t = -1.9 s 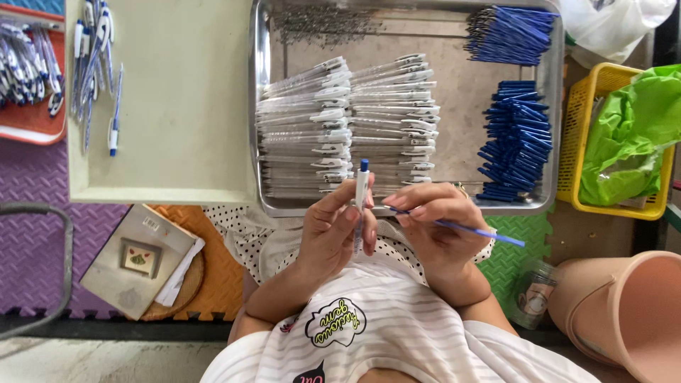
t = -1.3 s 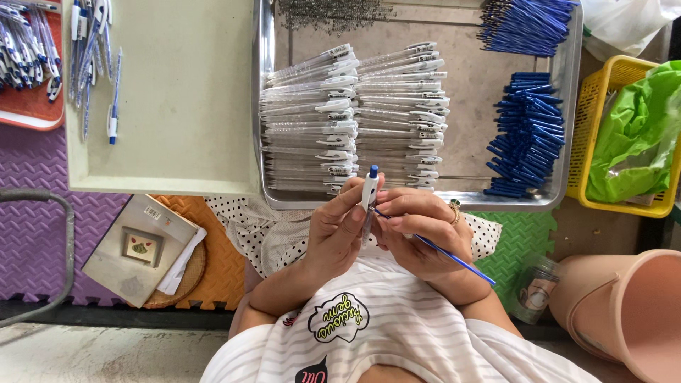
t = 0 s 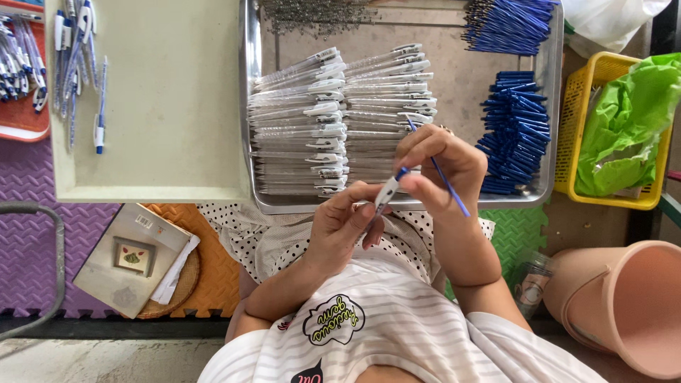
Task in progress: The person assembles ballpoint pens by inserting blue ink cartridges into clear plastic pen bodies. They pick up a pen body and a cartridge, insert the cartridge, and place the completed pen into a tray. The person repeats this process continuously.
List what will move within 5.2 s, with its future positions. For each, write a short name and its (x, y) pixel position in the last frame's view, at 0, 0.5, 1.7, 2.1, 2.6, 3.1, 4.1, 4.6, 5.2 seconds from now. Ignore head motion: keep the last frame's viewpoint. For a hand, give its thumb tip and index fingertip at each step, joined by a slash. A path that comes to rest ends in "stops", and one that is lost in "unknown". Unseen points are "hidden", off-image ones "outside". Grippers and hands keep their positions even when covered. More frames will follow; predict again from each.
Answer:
clear pen body with white clip: (381, 204) (385, 213) (407, 205) (380, 182) (352, 157) (316, 145) (360, 64) (383, 23) hidden
thin blue ink cartridge: (438, 168) (504, 156) (458, 198) (440, 184) (464, 190) (477, 184) (545, 30) (521, 31) (427, 103)
blue pen plunger: (401, 173) (448, 150) hidden hidden hidden hidden hidden hidden hidden
thin blue ink cartridge: hidden hidden hidden hidden (415, 173) (444, 164) hidden hidden hidden
left hand: (368, 207)/(382, 187) (377, 208)/(393, 195) (392, 224)/(402, 194) (373, 202)/(375, 172) (328, 147)/(332, 145) (292, 124)/(300, 120) outside outside (79, 102)/(39, 79)
right hand: (401, 181)/(406, 167) (491, 129)/(458, 128) (425, 186)/(421, 178) (421, 160)/(410, 163) (431, 179)/(431, 173) (444, 170)/(445, 164) (542, 10)/(538, 2) (501, 9)/outside (400, 92)/(400, 81)

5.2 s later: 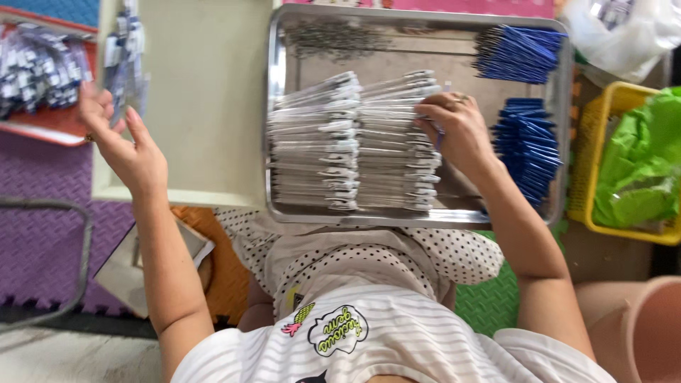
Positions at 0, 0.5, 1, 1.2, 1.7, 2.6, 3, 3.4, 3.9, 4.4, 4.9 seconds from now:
thin blue ink cartridge: (441, 130) (523, 153) (496, 179) (504, 181) (510, 226) (464, 280) (452, 292) (500, 222) (480, 187) (486, 180) (509, 191)
clear pen body with white clip: (153, 112) (153, 110) (312, 140) (302, 181) (392, 176) (381, 209) (378, 210) (389, 193) (404, 213) stops
blue pen plunger: hidden hidden (305, 192) (256, 184) (399, 138) (385, 183) (378, 189) (397, 165) (427, 183) (439, 182) (447, 187)
left hand: (130, 113)/(100, 92) (151, 134)/(150, 123) (311, 177)/(311, 158) (293, 186)/(301, 165) (385, 192)/(411, 155) (375, 220)/(405, 197) (375, 226)/(399, 198) (382, 204)/(408, 187) (398, 214)/(431, 216) (400, 209)/(426, 217) (402, 213)/(426, 224)
right hand: (415, 118)/(416, 108) (486, 154)/(487, 144) (466, 187)/(466, 182) (485, 191)/(481, 183) (448, 217)/(469, 211) (406, 234)/(420, 248) (398, 235)/(407, 250) (474, 211)/(453, 199) (441, 172)/(422, 177) (446, 176)/(439, 172) (455, 185)/(452, 174)

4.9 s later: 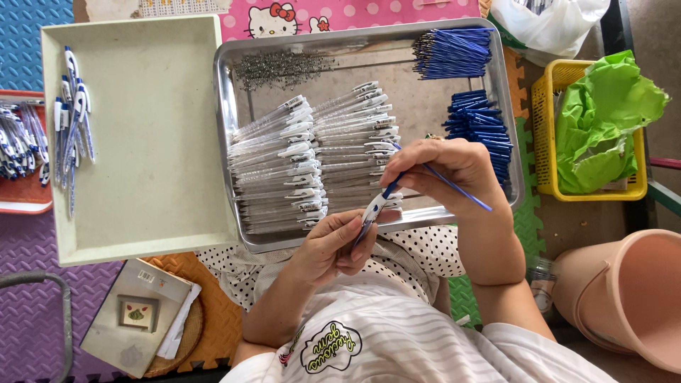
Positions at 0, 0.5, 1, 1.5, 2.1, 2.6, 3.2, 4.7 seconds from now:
thin blue ink cartridge: (443, 179) (465, 204) (522, 167) (436, 190) (424, 194) (435, 182) (366, 219) (350, 214)
clear pen body with white clip: (368, 218) (371, 221) (364, 205) (372, 206) (332, 141) (308, 117) (232, 188) (292, 224)
blue pen plunger: (393, 185) (402, 206) (500, 147) hidden hidden hidden hidden hidden
thin blue ink cartridge: hidden hidden hidden hidden (388, 182) (366, 187) (340, 192) (328, 196)
left hand: (360, 218)/(386, 224) (363, 218)/(391, 220) (358, 204)/(380, 186) (347, 186)/(379, 186) (319, 138)/(328, 127) (287, 106)/(301, 99) (250, 180)/(251, 178) (311, 220)/(309, 223)
right hand: (394, 182)/(389, 173) (409, 203)/(413, 198) (502, 149)/(502, 148) (398, 177)/(397, 169) (392, 183)/(388, 178) (411, 171)/(407, 162) (347, 212)/(341, 202) (334, 207)/(328, 208)

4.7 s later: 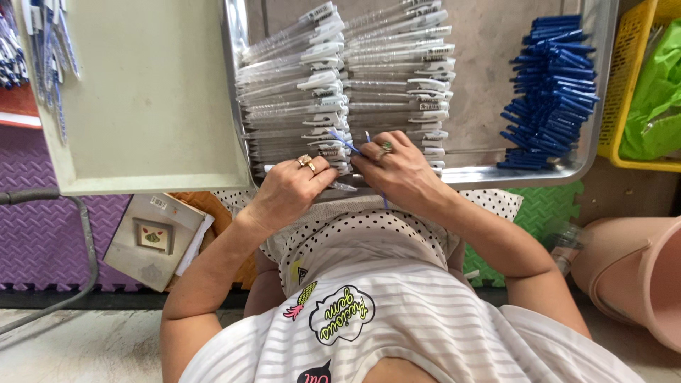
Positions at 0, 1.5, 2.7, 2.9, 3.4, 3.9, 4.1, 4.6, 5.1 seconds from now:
thin blue ink cartridge: (378, 172) hidden (502, 101) (547, 127) (603, 121) (600, 153) (495, 245) (435, 263) (420, 273)
clear pen body with white clip: (311, 177) outside hidden hidden hidden hidden hidden hidden hidden
clear pen with white clip and blue plunger: hidden hidden hidden hidden hidden (250, 160) (335, 185) (358, 188) (347, 182)
left hand: (332, 174)/(330, 177) outside (62, 77)/(46, 59) (55, 21)/(35, 3) (57, 20)/outside (246, 161)/(238, 116) (344, 203)/(333, 153) (361, 201)/(351, 162) (355, 199)/(342, 160)
right hand: (361, 162)/(354, 163) outside (532, 108)/(486, 77) (580, 125)/(532, 107) (567, 115)/(575, 110) (511, 157)/(556, 148) (402, 226)/(433, 229) (364, 214)/(371, 232) (359, 210)/(361, 240)

